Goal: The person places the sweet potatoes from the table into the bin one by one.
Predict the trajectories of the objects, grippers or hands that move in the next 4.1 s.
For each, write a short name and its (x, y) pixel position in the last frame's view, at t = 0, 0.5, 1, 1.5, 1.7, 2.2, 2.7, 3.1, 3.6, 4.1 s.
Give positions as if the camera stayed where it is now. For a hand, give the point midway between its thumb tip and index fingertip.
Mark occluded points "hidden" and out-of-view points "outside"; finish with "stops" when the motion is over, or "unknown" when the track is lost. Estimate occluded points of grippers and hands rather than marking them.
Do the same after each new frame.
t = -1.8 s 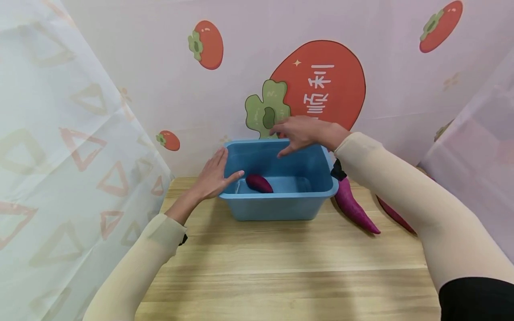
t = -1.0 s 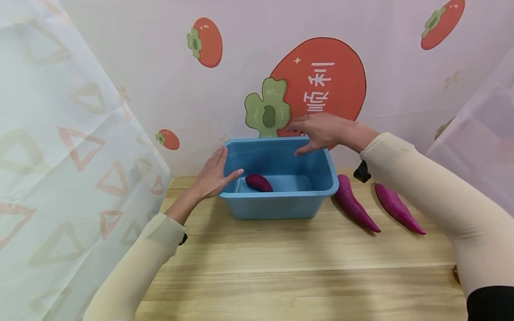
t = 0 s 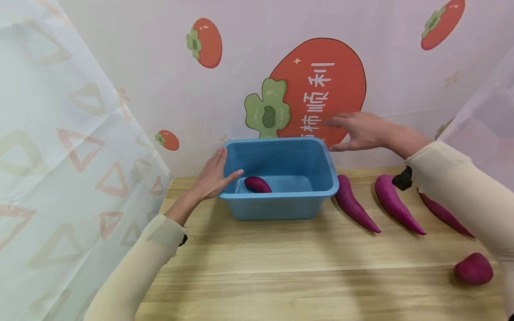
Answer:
right hand: (329, 138) (340, 142) (344, 148) (346, 156) (346, 160) (347, 167) (347, 176) (345, 180) (343, 186) (342, 188)

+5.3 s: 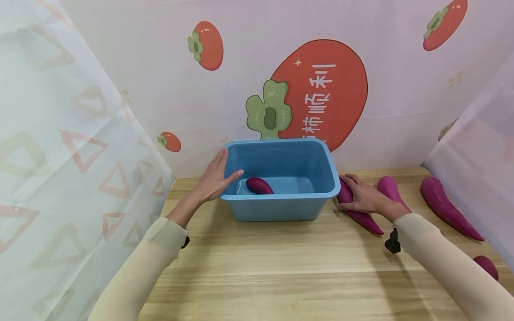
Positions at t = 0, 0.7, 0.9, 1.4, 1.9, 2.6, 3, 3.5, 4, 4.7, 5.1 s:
long purple sweet potato: (354, 208) (355, 207) (355, 207) (359, 205) (364, 202) (369, 194) (371, 189) (374, 182) (373, 176) (364, 169) (358, 166)
right hand: (340, 192) (341, 191) (340, 191) (344, 190) (349, 185) (354, 177) (355, 172) (357, 166) (356, 159) (345, 153) (338, 152)

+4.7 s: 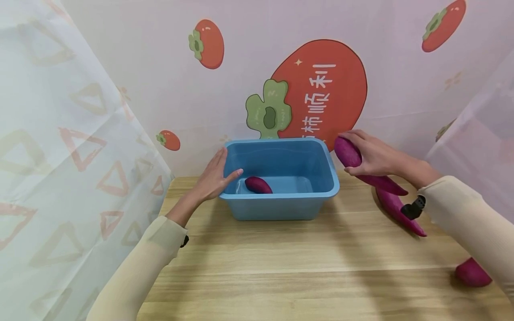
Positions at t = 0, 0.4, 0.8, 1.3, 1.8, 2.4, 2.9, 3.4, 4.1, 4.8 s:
long purple sweet potato: (363, 169) (357, 166) (348, 163) (336, 162) (326, 159) (311, 158) (302, 157) (296, 158) (276, 185) hidden
right hand: (344, 153) (337, 151) (328, 150) (316, 149) (306, 147) (291, 147) (282, 148) (276, 148) stops

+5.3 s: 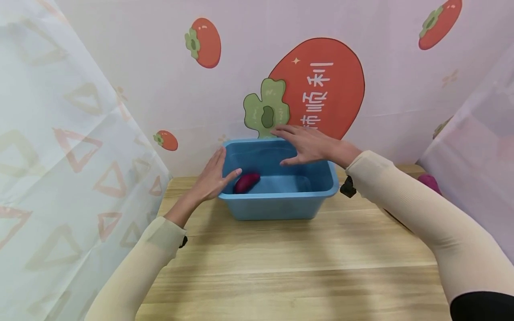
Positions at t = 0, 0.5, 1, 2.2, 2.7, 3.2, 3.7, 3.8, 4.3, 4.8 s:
right hand: (277, 148) (284, 148) (294, 147) (319, 149) (332, 149) (344, 151) (353, 154) (354, 154) (363, 159) (370, 166)

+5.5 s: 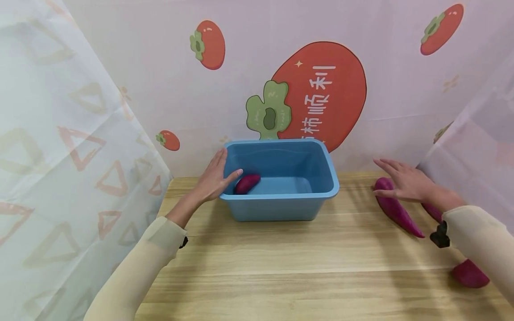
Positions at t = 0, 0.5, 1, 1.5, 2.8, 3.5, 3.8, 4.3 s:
right hand: (377, 178) (380, 182) (381, 187) (381, 190) (380, 194) (380, 195) (380, 194) (380, 190)

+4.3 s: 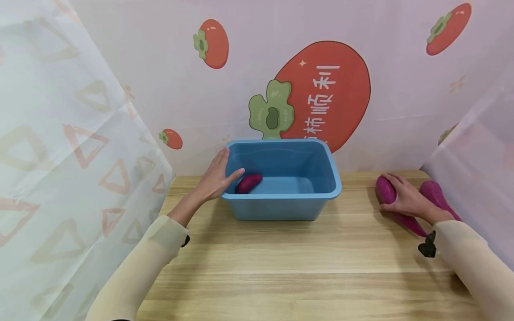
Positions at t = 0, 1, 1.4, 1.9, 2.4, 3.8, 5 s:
long purple sweet potato: (397, 206) (400, 201) (401, 195) (401, 190) (399, 185) (385, 169) (368, 159)
right hand: (383, 191) (385, 186) (384, 180) (382, 175) (380, 171) (365, 156) (349, 149)

